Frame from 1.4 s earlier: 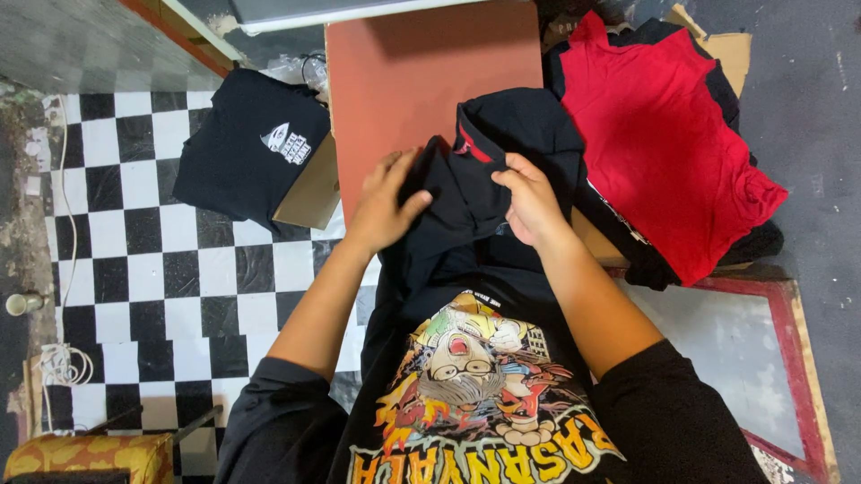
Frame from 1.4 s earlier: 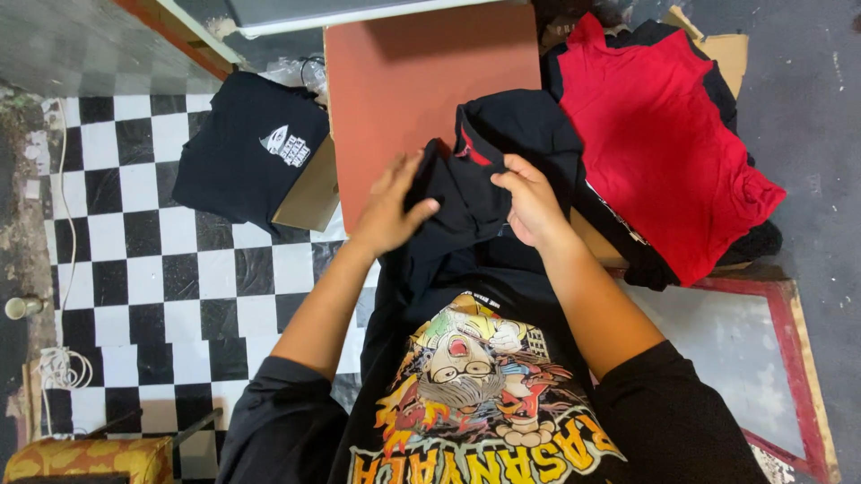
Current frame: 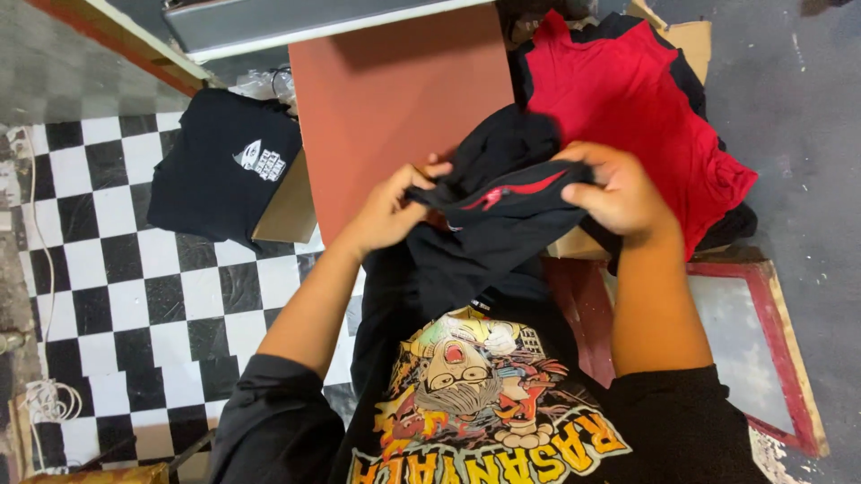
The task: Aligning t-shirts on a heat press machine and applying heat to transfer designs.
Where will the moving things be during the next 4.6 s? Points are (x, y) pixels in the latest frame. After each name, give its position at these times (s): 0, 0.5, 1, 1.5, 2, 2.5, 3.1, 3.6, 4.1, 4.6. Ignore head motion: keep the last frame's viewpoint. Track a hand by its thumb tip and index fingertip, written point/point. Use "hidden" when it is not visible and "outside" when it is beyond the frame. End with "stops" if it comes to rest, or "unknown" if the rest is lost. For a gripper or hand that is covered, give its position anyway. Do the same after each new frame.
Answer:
black Metallica t-shirt: (491, 215) (506, 235) (574, 230) (421, 258) (433, 247) (436, 241) (411, 191) (411, 191) (414, 176) (427, 193)
left hand: (432, 200)/(433, 187) (490, 175)/(481, 162) (558, 198)/(567, 165) (367, 208)/(365, 215) (334, 247)/(325, 249) (329, 227)/(325, 228) (325, 177)/(310, 194) (322, 225)/(309, 231) (306, 199)/(282, 199) (305, 218)/(282, 199)
right hand: (561, 202)/(552, 170) (519, 195)/(517, 162) (606, 214)/(612, 153) (447, 228)/(436, 165) (534, 186)/(531, 178) (543, 181)/(532, 170) (485, 183)/(497, 203) (448, 214)/(450, 218) (543, 142)/(545, 156) (553, 163)/(570, 160)

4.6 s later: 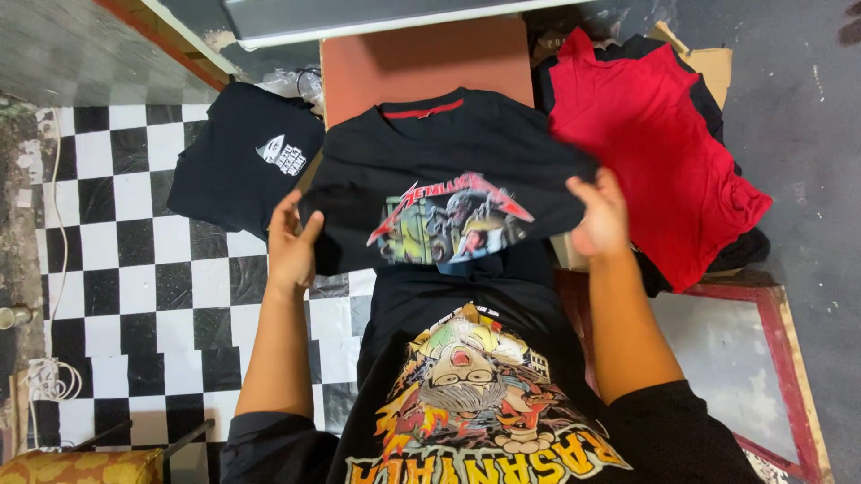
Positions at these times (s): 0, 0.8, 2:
black Metallica t-shirt: (444, 195) (447, 227) (444, 170)
left hand: (321, 212)/(300, 192) (356, 169)/(342, 136) (329, 100)/(319, 82)
right hand: (570, 174)/(587, 172) (520, 154)/(525, 121) (549, 79)/(559, 51)

